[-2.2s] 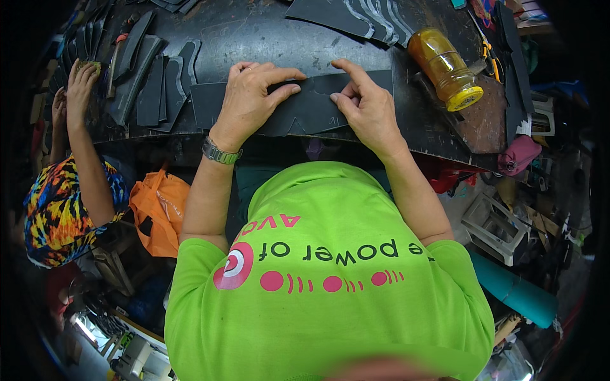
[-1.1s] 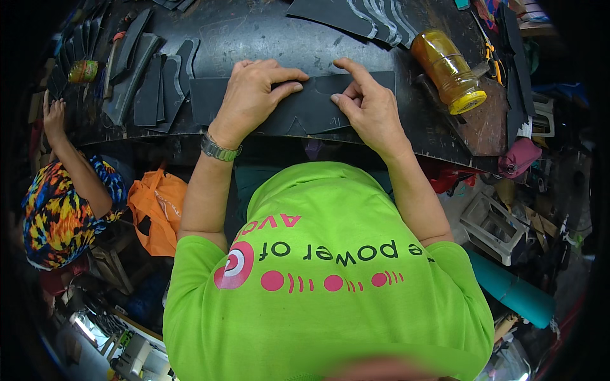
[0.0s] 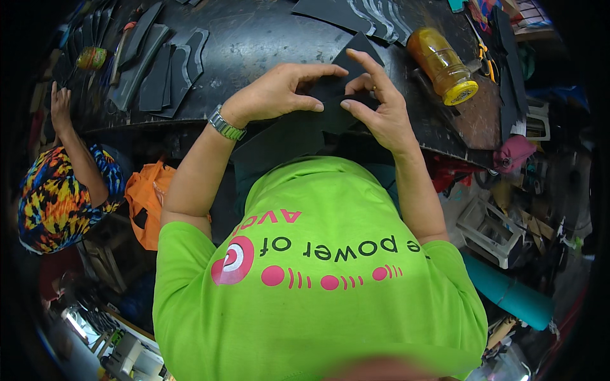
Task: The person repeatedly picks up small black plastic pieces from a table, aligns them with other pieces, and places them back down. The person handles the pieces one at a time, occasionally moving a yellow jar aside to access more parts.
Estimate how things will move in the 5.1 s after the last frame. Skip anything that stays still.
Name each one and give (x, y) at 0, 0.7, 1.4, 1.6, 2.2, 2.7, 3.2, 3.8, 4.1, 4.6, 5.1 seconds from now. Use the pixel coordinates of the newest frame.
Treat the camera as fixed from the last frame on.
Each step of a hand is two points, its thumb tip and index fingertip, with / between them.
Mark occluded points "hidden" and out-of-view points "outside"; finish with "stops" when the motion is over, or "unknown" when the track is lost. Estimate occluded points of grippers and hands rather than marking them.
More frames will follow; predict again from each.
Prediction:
long joined black panel: (307, 112) (308, 108) (312, 92) (313, 92) (316, 89) (292, 87) (291, 88) (295, 90) (295, 96) (413, 64) (523, 59)
left hand: (321, 108)/(343, 72) (320, 104)/(332, 74) (312, 96)/(328, 55) (310, 97)/(328, 56) (316, 96)/(346, 55) (311, 86)/(317, 52) (280, 105)/(279, 72) (257, 115)/(247, 77) (260, 114)/(257, 84) (230, 86)/(224, 75) (266, 96)/(271, 88)
right hand: (344, 107)/(351, 50) (341, 103)/(355, 52) (345, 96)/(377, 54) (345, 93)/(375, 53) (362, 79)/(357, 80) (318, 109)/(327, 66) (293, 120)/(303, 67) (336, 105)/(358, 50) (319, 92)/(308, 53) (430, 81)/(431, 55) (530, 63)/(536, 60)

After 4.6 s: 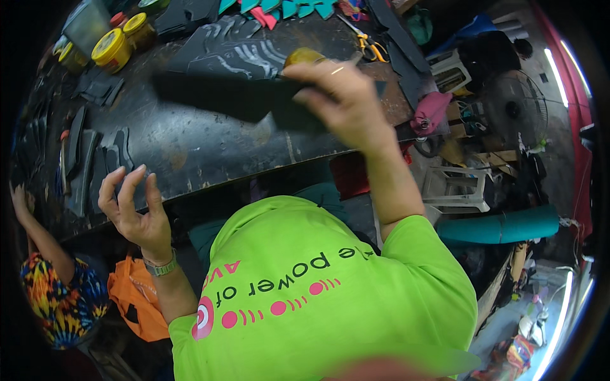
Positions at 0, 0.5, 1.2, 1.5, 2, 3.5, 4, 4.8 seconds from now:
long joined black panel: (267, 97) (400, 24) (392, 27) (394, 31) stops
yellow-lidded glue jar: (305, 61) (305, 61) (305, 61) (305, 61) (305, 61) (333, 48) (332, 45) (340, 44)
dark curved tool: (317, 103) (317, 103) (317, 103) (317, 103) (317, 103) (341, 94) (340, 75) (335, 68)
left hand: (154, 173)/(146, 166) (190, 170)/(191, 161) (190, 169)/(192, 161) (192, 168)/(194, 160) (200, 164)/(197, 158) (309, 101)/(320, 89) (322, 78)/(327, 69) (266, 152)/(272, 137)
right hand: (306, 97)/(296, 75) (414, 24)/(419, 16) (401, 46)/(423, 32) (401, 58)/(416, 43) (255, 139)/(233, 115) (332, 62)/(331, 35) (337, 50)/(329, 27) (318, 46)/(329, 3)

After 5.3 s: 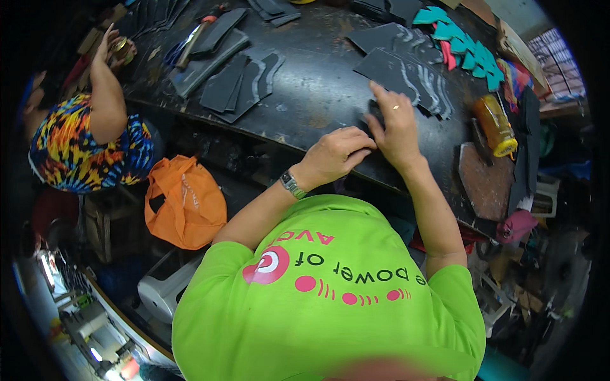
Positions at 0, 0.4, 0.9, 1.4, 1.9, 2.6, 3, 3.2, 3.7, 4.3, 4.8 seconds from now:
curved black piece with glued edge: (226, 84) (226, 84) (232, 85) (231, 81) (236, 82) (261, 78) (262, 78) (263, 79) (271, 79) (263, 68) (286, 88)
stack of small notched black pieces: hidden hidden hidden hidden hidden (521, 183) (520, 170) (519, 172) (505, 186) (502, 189) (498, 188)
left hand: (366, 153)/(372, 147) (266, 101)/(267, 94) (227, 96)/(205, 82) (228, 102)/(209, 73) (236, 103)/(215, 74) (258, 96)/(241, 65) (259, 97)/(242, 66) (259, 97)/(243, 66) (266, 101)/(249, 63) (253, 77)/(242, 62) (275, 96)/(259, 79)
right hand: (371, 115)/(375, 84) (366, 121)/(362, 96) (362, 122)/(362, 101) (355, 121)/(355, 101) (350, 120)/(351, 99) (532, 168)/(548, 172) (513, 176)/(534, 182) (516, 178)/(535, 186) (503, 195)/(520, 193) (505, 194)/(516, 196) (504, 177)/(517, 172)

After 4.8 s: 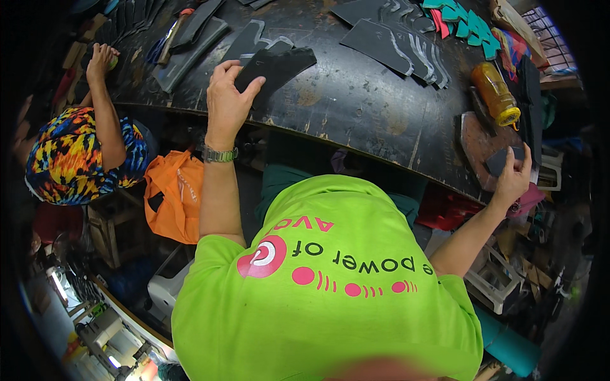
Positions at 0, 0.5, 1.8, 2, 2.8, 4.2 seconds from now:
curved black piece with glued edge: (272, 70) (270, 67) (273, 76) (277, 74) (281, 74) (275, 86)
small notched black piece: hidden hidden hidden (501, 162) (502, 161) (352, 135)
left hand: (261, 78)/(243, 64) (267, 81)/(249, 65) (261, 77)/(254, 60) (268, 75)/(260, 57) (272, 77)/(265, 58) (330, 131)/(339, 123)
right hand: (509, 148)/(522, 143) (368, 124)/(381, 87) (512, 148)/(535, 142) (502, 163)/(531, 165) (516, 169)/(537, 177) (368, 125)/(363, 107)

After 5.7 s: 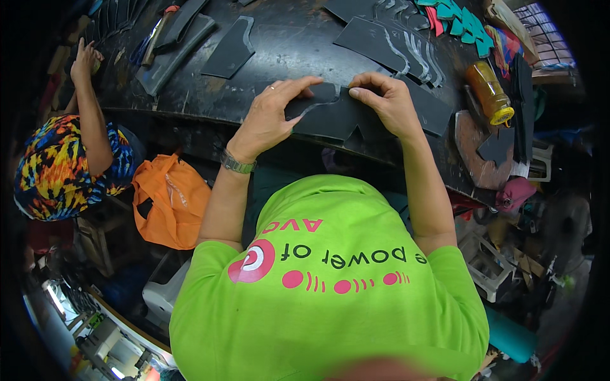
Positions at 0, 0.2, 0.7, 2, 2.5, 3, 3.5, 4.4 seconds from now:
curved black piece with glued edge: (297, 99) (291, 97) (290, 95) (288, 96) (287, 95) (288, 96) (286, 99) (284, 99)
small notched black piece: (345, 116) (340, 116) (340, 114) (335, 119) (332, 119) (326, 118) stops
left hand: (308, 114)/(321, 97) (302, 115)/(323, 107) (302, 115)/(321, 110) (299, 124)/(319, 118) (295, 122)/(314, 111) (300, 120)/(312, 104) (286, 128)/(288, 112) (286, 128)/(289, 117)
right hand: (352, 92)/(351, 88) (347, 89)/(347, 81) (348, 89)/(348, 82) (340, 101)/(339, 87) (341, 100)/(340, 83) (323, 132)/(327, 102) (327, 129)/(328, 103) (334, 136)/(322, 114)

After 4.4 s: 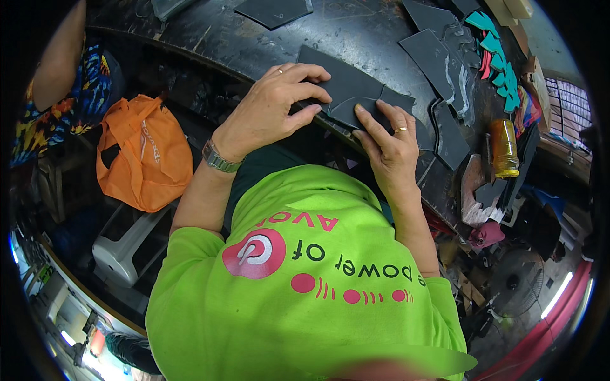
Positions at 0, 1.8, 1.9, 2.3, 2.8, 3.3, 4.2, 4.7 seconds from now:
curved black piece with glued edge: (332, 80) (330, 80) (331, 79) (333, 78) (333, 84) (306, 107) (291, 119) (289, 108)
small notched black piece: (356, 112) (389, 114) (389, 114) (397, 116) (403, 114) (376, 142) (358, 142) (357, 134)
curved black piece with glued edge: (450, 136) (450, 136) (450, 136) (450, 136) (450, 129) (467, 147) (413, 126) (408, 121)
left hand: (314, 110)/(322, 98) (341, 151)/(362, 94) (343, 154)/(363, 94) (363, 149)/(380, 86) (386, 112)/(394, 83) (372, 122)/(368, 110) (357, 117)/(360, 106) (357, 114)/(362, 104)
right hand: (358, 134)/(358, 109) (344, 142)/(371, 99) (348, 143)/(375, 99) (436, 138)/(467, 122) (440, 141)/(465, 122) (465, 142)/(468, 134) (390, 142)/(404, 146) (387, 131)/(402, 136)

